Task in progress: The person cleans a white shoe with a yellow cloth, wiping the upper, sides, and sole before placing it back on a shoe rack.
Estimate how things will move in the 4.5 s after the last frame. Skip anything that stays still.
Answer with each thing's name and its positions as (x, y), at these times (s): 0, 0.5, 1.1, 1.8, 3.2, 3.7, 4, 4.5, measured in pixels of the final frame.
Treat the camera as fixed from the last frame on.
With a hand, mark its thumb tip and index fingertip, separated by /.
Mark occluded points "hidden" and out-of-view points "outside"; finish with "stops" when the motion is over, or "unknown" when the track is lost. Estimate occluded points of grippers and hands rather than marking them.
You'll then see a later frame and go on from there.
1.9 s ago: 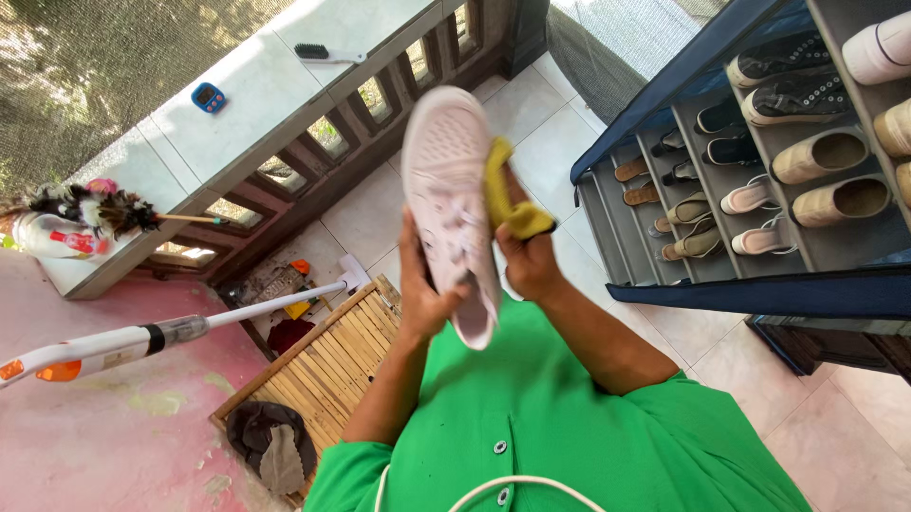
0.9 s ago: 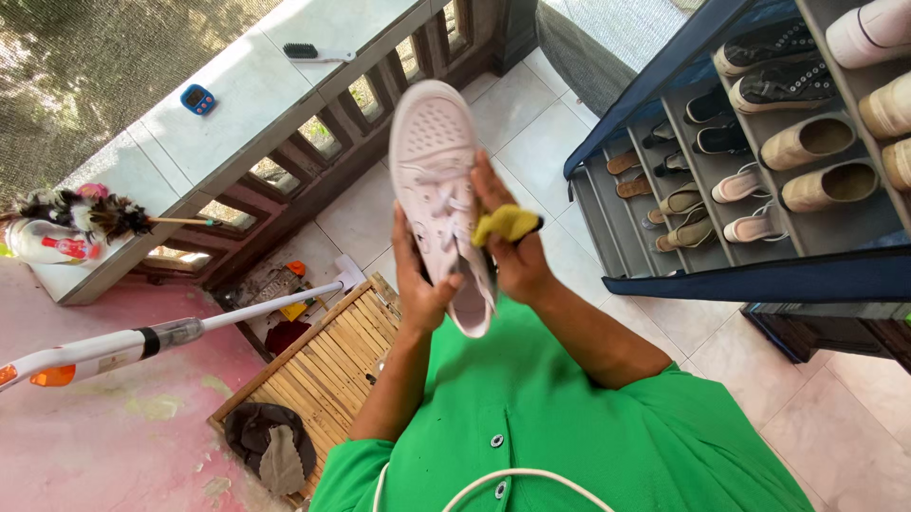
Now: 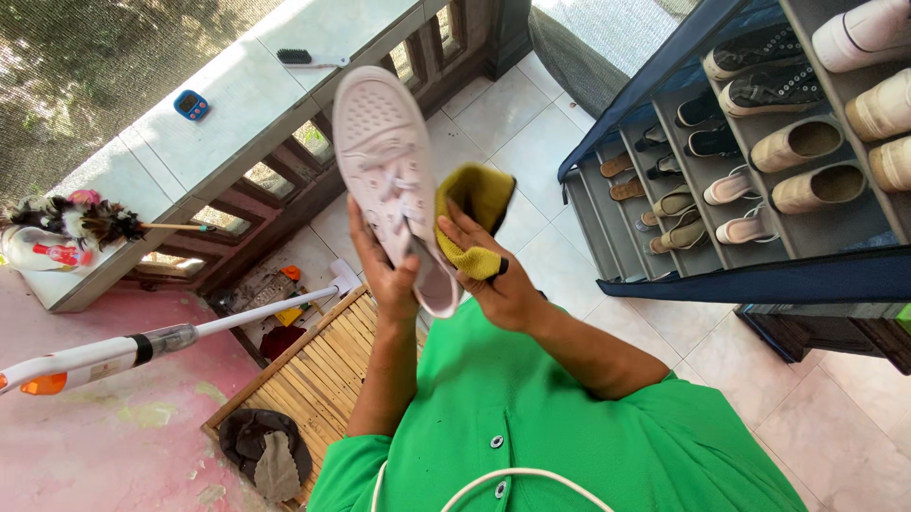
white sneaker with star logo: (393, 188) (417, 195) (375, 205) (390, 211) (378, 201) (394, 202) (415, 206) (524, 227)
yellow cloth: (473, 216) (479, 184) (437, 211) (469, 230) (441, 223) (455, 217) (492, 215) (584, 160)
left hand: (413, 259)/(356, 194) (428, 264)/(378, 197) (404, 273)/(347, 214) (406, 276)/(351, 217) (404, 270)/(343, 208) (415, 267)/(356, 206) (426, 271)/(370, 206) (524, 296)/(470, 205)
right hand: (462, 269)/(456, 218) (475, 240)/(473, 203) (439, 263)/(429, 214) (463, 236)/(459, 222) (440, 266)/(438, 210) (449, 256)/(442, 208) (492, 203)/(492, 192) (565, 169)/(577, 143)

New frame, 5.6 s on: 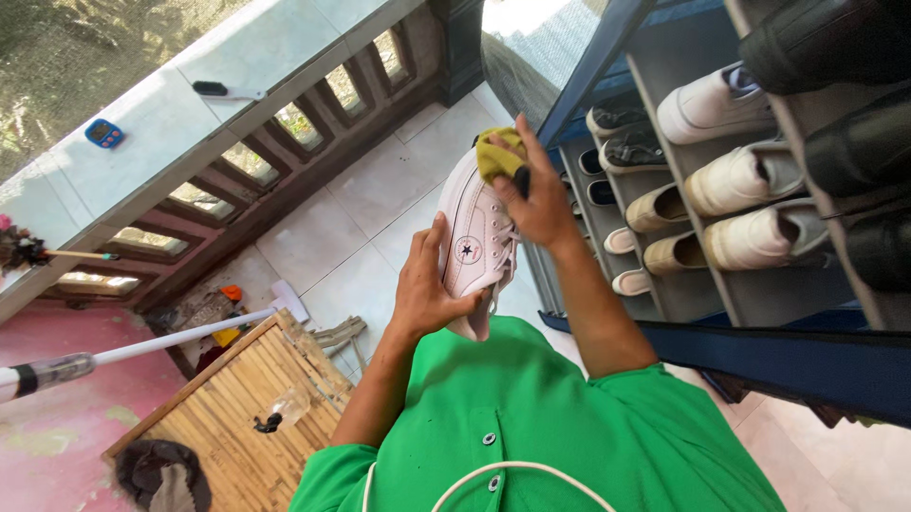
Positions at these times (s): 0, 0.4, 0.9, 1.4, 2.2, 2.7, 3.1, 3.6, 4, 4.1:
white sneaker with star logo: (477, 239) (457, 219) (492, 227) (503, 222) (472, 239) (448, 178) (356, 176) (209, 114) (153, 75) (129, 75)
yellow cloth: (501, 156) (500, 172) (535, 149) (555, 150) (501, 173) (447, 184) (357, 95) (256, 173) (241, 159) (267, 175)
left hand: (478, 296)/(437, 213) (480, 282)/(425, 201) (501, 295)/(455, 212) (501, 295)/(461, 213) (477, 253)/(455, 201) (434, 241)/(411, 187) (356, 233)/(334, 183) (208, 181)/(216, 148) (162, 158)/(170, 120) (129, 148)/(147, 113)
right hand: (493, 196)/(488, 147) (490, 239)/(475, 196) (512, 178)/(533, 132) (505, 209)/(553, 128) (490, 239)/(479, 200) (429, 253)/(419, 214) (368, 154)/(352, 107) (251, 231)/(229, 198) (236, 224)/(211, 179) (263, 239)/(236, 206)

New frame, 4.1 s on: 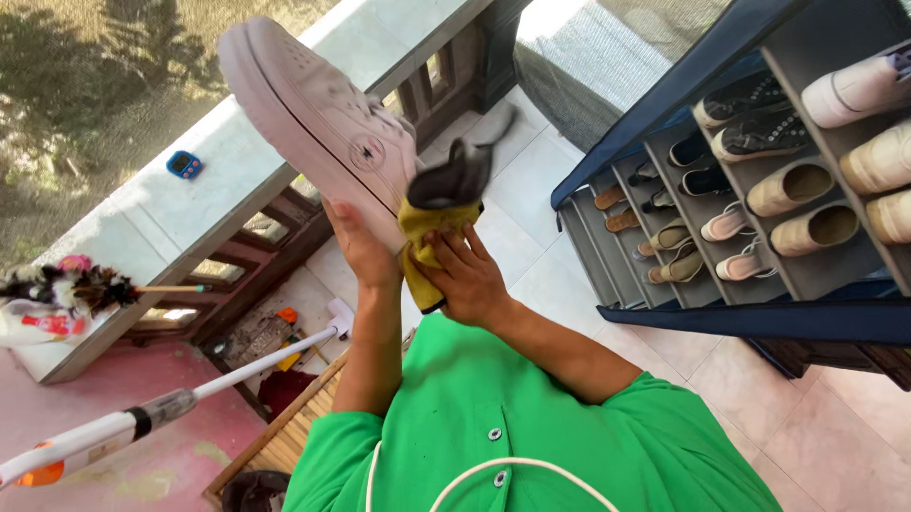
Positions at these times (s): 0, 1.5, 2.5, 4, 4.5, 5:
white sneaker with star logo: (330, 135) (377, 160) (422, 195) (497, 276) (438, 266) (459, 241)
yellow cloth: (441, 220) (466, 203) (487, 226) (570, 201) (486, 211) (504, 183)
left hand: (339, 209)/(332, 169) (374, 215)/(371, 185) (406, 223)/(440, 204) (459, 322)/(445, 259) (456, 294)/(424, 257) (462, 288)/(422, 249)
right hand: (436, 285)/(417, 254) (452, 273)/(451, 225) (477, 257)/(472, 227) (634, 185)/(615, 179) (456, 274)/(453, 252) (496, 254)/(486, 227)

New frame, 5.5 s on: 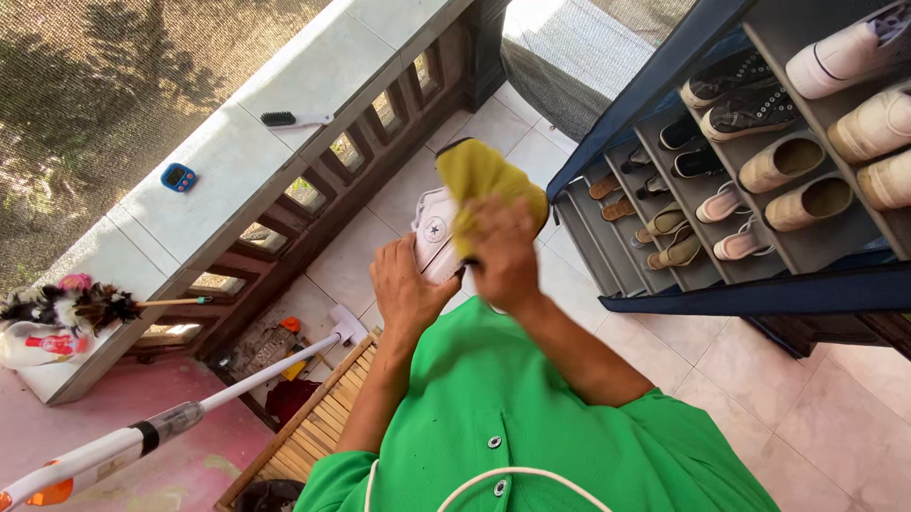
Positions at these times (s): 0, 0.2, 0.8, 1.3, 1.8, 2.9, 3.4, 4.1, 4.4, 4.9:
white sneaker with star logo: (441, 235) (440, 236) (450, 236) (446, 244) (538, 237) (642, 200) (736, 255) (615, 218) (686, 231) (833, 101)
yellow cloth: (487, 188) (473, 183) (487, 183) (471, 192) (648, 174) (698, 263) (815, 196) (656, 227) (707, 261) (801, 163)
left hand: (462, 275)/(414, 234) (459, 272)/(411, 235) (459, 278)/(417, 239) (466, 279)/(422, 241) (517, 288)/(481, 241) (654, 252)/(598, 206) (654, 304)/(666, 237) (540, 233)/(548, 180) (560, 269)/(575, 234) (601, 259)/(609, 224)
right hand: (470, 254)/(461, 227) (482, 245)/(469, 222) (488, 232)/(486, 204) (469, 265)/(464, 233) (670, 184)/(646, 171) (719, 285)/(692, 265) (834, 235)/(789, 187) (613, 277)/(645, 248) (637, 275)/(684, 269) (688, 172)/(747, 169)

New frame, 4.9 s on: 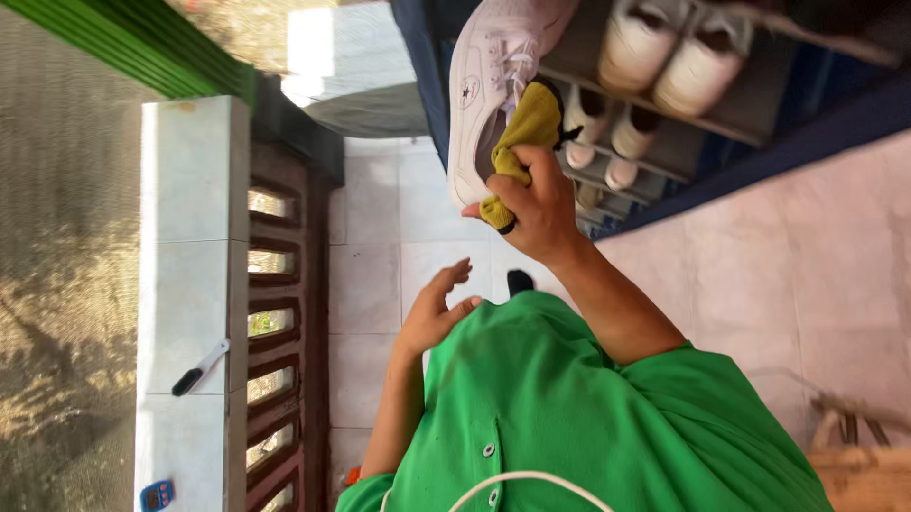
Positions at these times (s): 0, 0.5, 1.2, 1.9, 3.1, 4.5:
white sneaker with star logo: (491, 100) outside outside outside outside outside
yellow cloth: (524, 145) (540, 28) outside outside (585, 68) (375, 291)
worn cream sneaker: (638, 47) (638, 47) (638, 47) (638, 47) hidden (339, 271)
left hand: (482, 300)/(469, 259) (488, 256)/(464, 224) (499, 244)/(474, 214) (502, 243)/(476, 214) (508, 279)/(491, 240) (391, 307)/(371, 281)
right hand: (460, 217)/(492, 185) (488, 94)/(525, 56) (471, 7)/outside (498, 10)/outside (604, 46)/(626, 6) (421, 348)/(380, 316)

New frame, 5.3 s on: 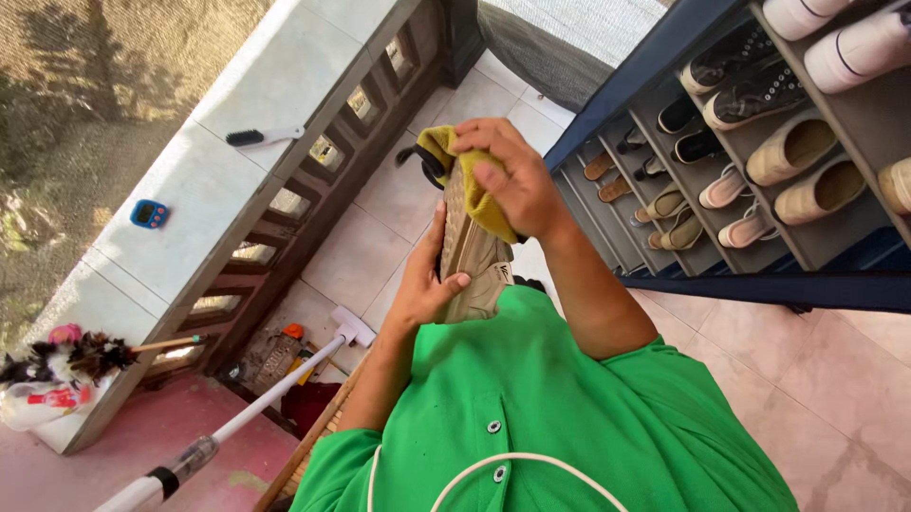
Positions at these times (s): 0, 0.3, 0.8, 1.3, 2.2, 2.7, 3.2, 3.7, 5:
yellow cloth: (467, 174) (496, 174) (586, 224) (605, 303) (571, 316) (547, 318) (546, 311) (562, 325) (375, 372)
worn cream sneaker: (473, 242) (491, 255) (559, 246) (579, 284) (499, 277) (490, 286) (487, 278) (509, 280) (271, 328)
left hand: (468, 275)/(438, 201) (482, 280)/(459, 204) (563, 288)/(518, 209) (591, 333)/(537, 265) (482, 315)/(506, 285) (488, 333)/(488, 283) (484, 325)/(484, 275) (494, 325)/(505, 276) (262, 344)/(231, 320)
right hand: (473, 169)/(455, 138) (496, 209)/(517, 137) (577, 245)/(597, 182) (606, 290)/(601, 236) (581, 323)/(567, 285) (551, 330)/(535, 291) (553, 321)/(542, 285) (566, 308)/(552, 250) (395, 367)/(362, 338)

